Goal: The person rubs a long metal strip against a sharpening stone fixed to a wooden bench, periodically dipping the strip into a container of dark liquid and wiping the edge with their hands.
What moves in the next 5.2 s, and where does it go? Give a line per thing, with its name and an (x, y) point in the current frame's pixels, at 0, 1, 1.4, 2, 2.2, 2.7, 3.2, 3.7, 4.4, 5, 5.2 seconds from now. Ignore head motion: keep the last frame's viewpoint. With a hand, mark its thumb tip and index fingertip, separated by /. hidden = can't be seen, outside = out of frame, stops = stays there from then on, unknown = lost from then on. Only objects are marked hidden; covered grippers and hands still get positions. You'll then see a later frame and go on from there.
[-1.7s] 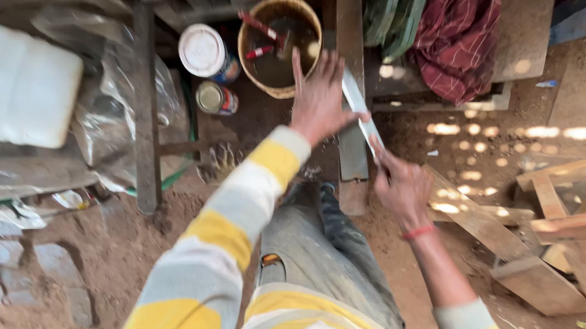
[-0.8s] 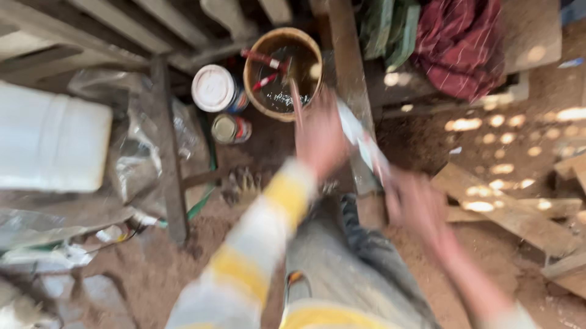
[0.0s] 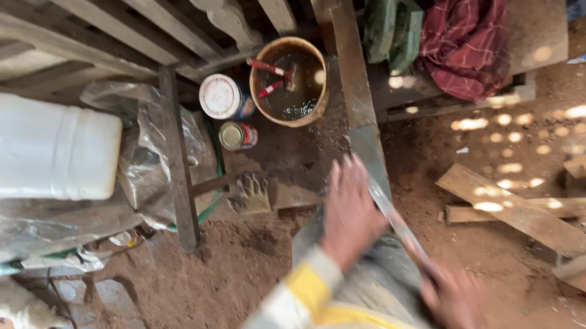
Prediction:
long metal strip: (396, 222) (389, 217) (392, 219) (369, 162) (390, 213) (393, 204) (403, 213) (415, 241) (406, 215) (405, 178) (404, 187)
left hand: (398, 213)/(355, 160) (398, 218)/(350, 164) (388, 208)/(350, 155) (374, 165)/(330, 119) (394, 207)/(345, 156) (396, 205)/(354, 157) (410, 213)/(367, 163) (414, 230)/(373, 179) (404, 202)/(363, 152) (352, 121)/(369, 118) (357, 131)/(369, 137)
right hand: (420, 273)/(407, 242) (421, 262)/(404, 230) (419, 258)/(405, 229) (404, 203)/(387, 179) (421, 250)/(400, 221) (433, 259)/(415, 233) (436, 255)/(424, 238) (432, 248)/(421, 226) (425, 241)/(416, 221) (450, 205)/(419, 191) (453, 212)/(419, 199)

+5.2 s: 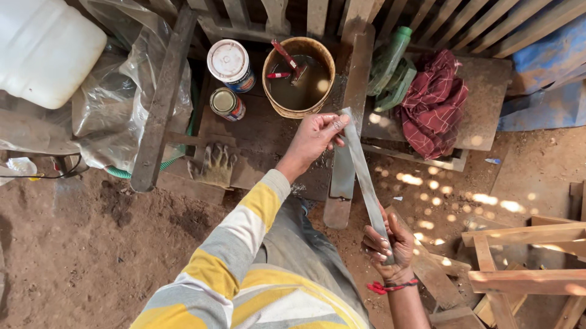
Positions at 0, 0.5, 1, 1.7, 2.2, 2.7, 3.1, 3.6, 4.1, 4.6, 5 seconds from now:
long metal strip: (364, 181) (357, 187) (351, 192) (354, 189) (347, 187) (347, 189) (345, 188) (345, 183) (350, 207) (352, 237) (343, 161)
left hand: (347, 120)/(353, 130) (350, 130)/(339, 143) (336, 147)/(334, 155) (332, 165)/(336, 150) (330, 167)/(336, 153) (331, 162)/(338, 156) (329, 160)/(334, 156) (330, 156)/(332, 153) (333, 169)/(338, 165) (330, 199)/(337, 196) (327, 132)/(331, 135)
right hand: (393, 214)/(370, 198) (381, 227)/(366, 206) (360, 236)/(363, 227) (360, 235)/(368, 208) (355, 232)/(360, 210) (356, 234)/(358, 214) (353, 231)/(356, 212) (355, 226)/(357, 207) (365, 246)/(360, 231) (366, 273)/(364, 258) (359, 202)/(357, 184)

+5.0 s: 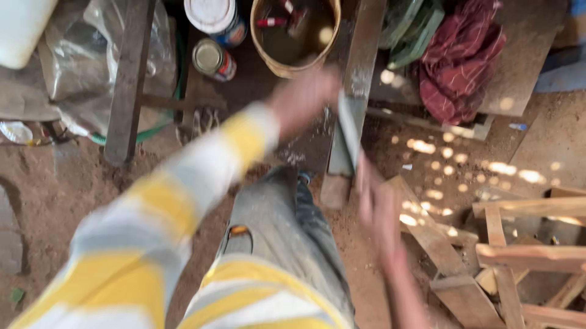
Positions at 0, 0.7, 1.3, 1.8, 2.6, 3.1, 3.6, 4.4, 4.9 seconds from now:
long metal strip: (350, 135) (352, 200) (347, 159) (348, 115) (346, 236) (349, 160) (353, 111) (349, 208) (351, 145)
left hand: (332, 99)/(337, 103) (337, 169)/(337, 172) (327, 124)/(330, 127) (329, 76)/(329, 78) (326, 192)/(337, 187) (332, 127)/(333, 130) (335, 71)/(338, 77) (334, 159)/(337, 159) (336, 106)/(338, 108)
right hand: (365, 184)/(364, 162) (365, 249)/(364, 225) (366, 209)/(360, 187) (362, 160)/(359, 142) (357, 275)/(357, 256) (364, 213)/(363, 194) (362, 156)/(364, 136) (362, 243)/(358, 224) (369, 197)/(360, 185)

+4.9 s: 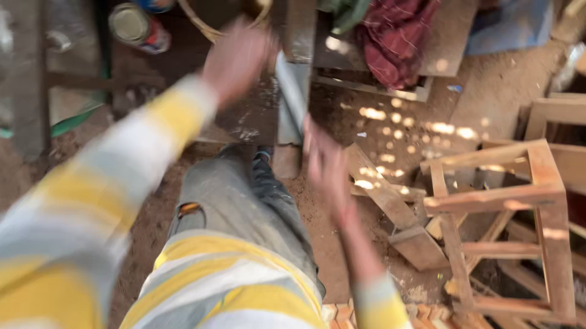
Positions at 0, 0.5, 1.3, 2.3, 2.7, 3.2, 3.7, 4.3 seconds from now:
long metal strip: (292, 99) (294, 65) (271, 139) (279, 47) (285, 163) (283, 139) (265, 53) (282, 58)
right hand: (318, 150)/(308, 140) (306, 108)/(307, 86) (287, 197)/(288, 170) (297, 99)/(293, 78) (302, 208)/(299, 178) (304, 192)/(298, 167) (285, 108)/(285, 89) (298, 114)/(298, 94)

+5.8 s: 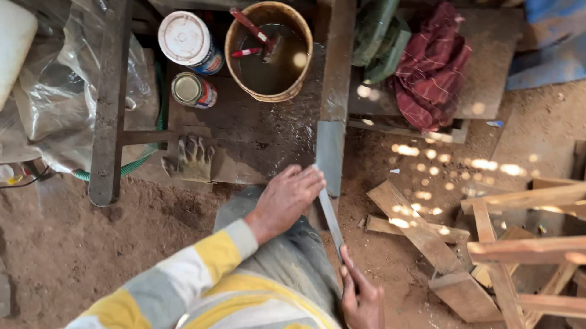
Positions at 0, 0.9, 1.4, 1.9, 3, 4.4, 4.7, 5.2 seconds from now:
long metal strip: (331, 218) (317, 105) (334, 159) (334, 209) (301, 127) (292, 94) (288, 97) (295, 102)
left hand: (308, 184)/(320, 173) (295, 70)/(301, 70) (310, 127)/(315, 125) (311, 173)/(318, 167) (276, 106)/(297, 100) (246, 35)/(271, 38) (244, 38)/(266, 39) (262, 52)/(277, 45)
right hand: (344, 259)/(344, 238) (333, 143)/(333, 127) (349, 199)/(345, 184) (351, 247)/(350, 228) (344, 194)/(325, 194) (326, 164)/(326, 158) (321, 165)/(324, 157) (327, 168)/(318, 168)

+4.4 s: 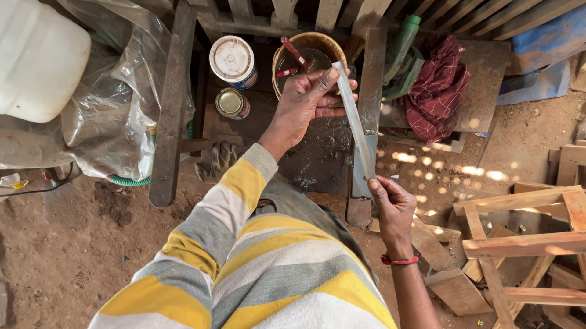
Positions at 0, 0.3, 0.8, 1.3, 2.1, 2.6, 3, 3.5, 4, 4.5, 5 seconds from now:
long metal strip: (354, 123) (351, 125) (355, 130) (423, 150) (408, 136) (401, 104) (392, 94) (389, 96) (393, 94) (379, 93) (417, 101)
gray sharpening stone: (363, 166) (363, 166) (363, 166) (369, 168) (318, 127) (344, 161) (343, 156) (342, 156) (344, 160) (350, 160) (365, 161)
left hand: (333, 74)/(347, 76) (331, 76)/(343, 77) (340, 88)/(349, 82) (385, 176)/(355, 129) (326, 114)/(305, 90) (357, 162)/(330, 125) (356, 162)/(330, 127) (354, 161)/(325, 127) (355, 164)/(328, 129) (361, 169)/(334, 131) (375, 167)/(351, 130)
right hand: (373, 184)/(369, 178) (368, 184)/(368, 177) (374, 188)/(362, 186) (419, 205)/(404, 206) (381, 183)/(394, 192) (366, 151)/(388, 151) (368, 144)/(388, 136) (372, 150)/(386, 138) (368, 143)/(392, 138) (370, 147)/(388, 140) (386, 146)/(402, 146)

